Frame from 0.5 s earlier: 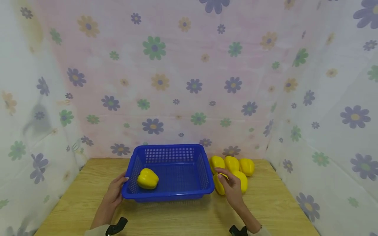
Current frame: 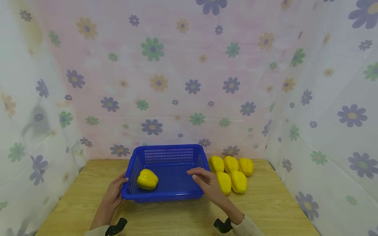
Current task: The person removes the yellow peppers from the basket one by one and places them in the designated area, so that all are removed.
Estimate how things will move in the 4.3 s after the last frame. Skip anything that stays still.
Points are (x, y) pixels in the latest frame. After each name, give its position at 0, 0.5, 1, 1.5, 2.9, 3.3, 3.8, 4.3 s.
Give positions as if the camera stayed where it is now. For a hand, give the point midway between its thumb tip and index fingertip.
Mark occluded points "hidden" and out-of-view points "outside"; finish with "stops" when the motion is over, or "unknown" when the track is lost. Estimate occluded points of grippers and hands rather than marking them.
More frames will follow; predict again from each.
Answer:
yellow bell pepper: (148, 180) (148, 180) (148, 180) (148, 180) (147, 186) (146, 189) (147, 188) (149, 186)
right hand: (194, 175) (170, 162) (162, 154) (159, 168) (151, 183) stops

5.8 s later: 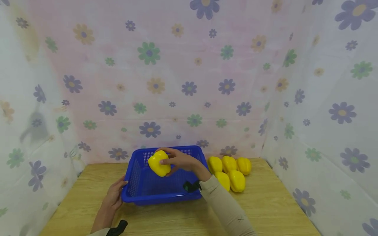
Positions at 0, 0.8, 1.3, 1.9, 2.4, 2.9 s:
yellow bell pepper: (159, 163) (184, 177) (205, 187) (238, 196) (258, 196) hidden
right hand: (160, 158) (189, 169) (212, 180) (245, 188) (264, 189) unknown

